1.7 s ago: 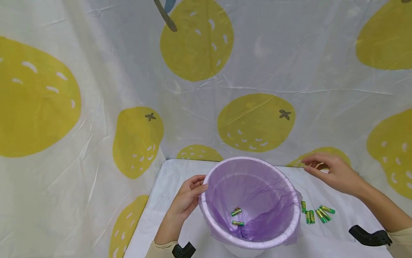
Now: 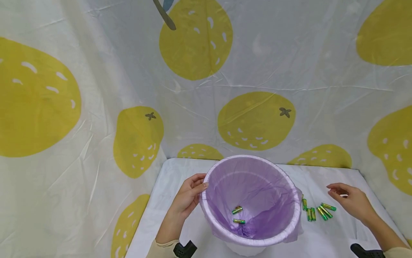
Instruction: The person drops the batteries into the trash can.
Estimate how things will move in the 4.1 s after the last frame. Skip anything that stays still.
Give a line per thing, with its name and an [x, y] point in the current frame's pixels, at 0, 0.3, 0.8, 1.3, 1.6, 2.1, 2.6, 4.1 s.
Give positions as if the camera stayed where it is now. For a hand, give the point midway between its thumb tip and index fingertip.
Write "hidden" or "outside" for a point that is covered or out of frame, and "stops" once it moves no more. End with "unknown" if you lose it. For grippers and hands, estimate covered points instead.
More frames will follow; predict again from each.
green and gold battery: [326, 212] [326, 212] [326, 212] [326, 211] [328, 211] [330, 210] [337, 210] [331, 183]
right hand: [333, 191] [334, 198] [334, 209] [333, 213] [335, 213] [339, 213] [345, 211] [337, 185]

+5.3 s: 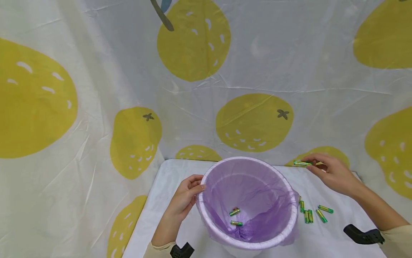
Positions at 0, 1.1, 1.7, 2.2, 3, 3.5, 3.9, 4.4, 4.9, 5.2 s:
green and gold battery: [303, 163] [265, 161] [246, 218] stops
right hand: [310, 166] [272, 163] [273, 161] [284, 164] [301, 169] [311, 173] [318, 179] [326, 186] [330, 193] [330, 202]

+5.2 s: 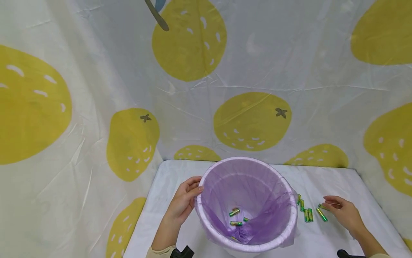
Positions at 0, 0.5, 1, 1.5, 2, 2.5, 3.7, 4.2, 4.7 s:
green and gold battery: [322, 214] [322, 212] [323, 213] [324, 213] [328, 210] [336, 202] [331, 186] [328, 177] [314, 166]
right hand: [329, 201] [329, 212] [328, 212] [327, 211] [333, 210] [338, 201] [332, 186] [329, 178] [317, 168]

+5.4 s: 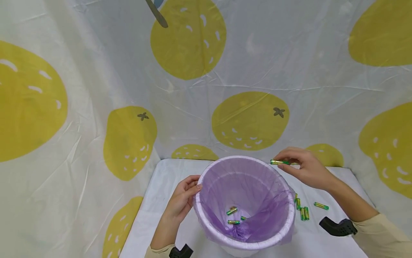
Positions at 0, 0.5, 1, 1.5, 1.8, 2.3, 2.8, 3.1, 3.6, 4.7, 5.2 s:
green and gold battery: [280, 162] [263, 164] [244, 229] stops
right hand: [282, 165] [264, 166] [266, 163] [272, 165] [277, 167] [290, 168] [301, 172] [306, 174] [313, 180] [322, 194] [325, 198]

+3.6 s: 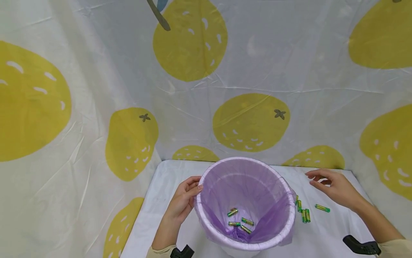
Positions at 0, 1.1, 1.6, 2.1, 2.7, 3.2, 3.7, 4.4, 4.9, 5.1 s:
green and gold battery: [323, 208] [323, 208] [323, 208] [323, 208] [322, 209] [325, 210] [325, 205] [329, 195] [329, 190] [329, 187]
right hand: [313, 181] [322, 195] [325, 199] [329, 211] [328, 212] [328, 212] [328, 205] [332, 195] [331, 192] [331, 190]

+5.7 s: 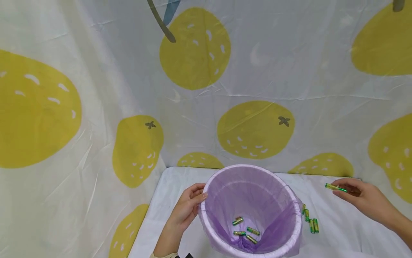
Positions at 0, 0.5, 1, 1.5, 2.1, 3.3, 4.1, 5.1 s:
green and gold battery: [335, 188] [317, 184] [290, 182] [267, 182] [233, 231] stops
right hand: [338, 191] [319, 188] [294, 186] [274, 179] [281, 179] [307, 190] [316, 199] [322, 213]

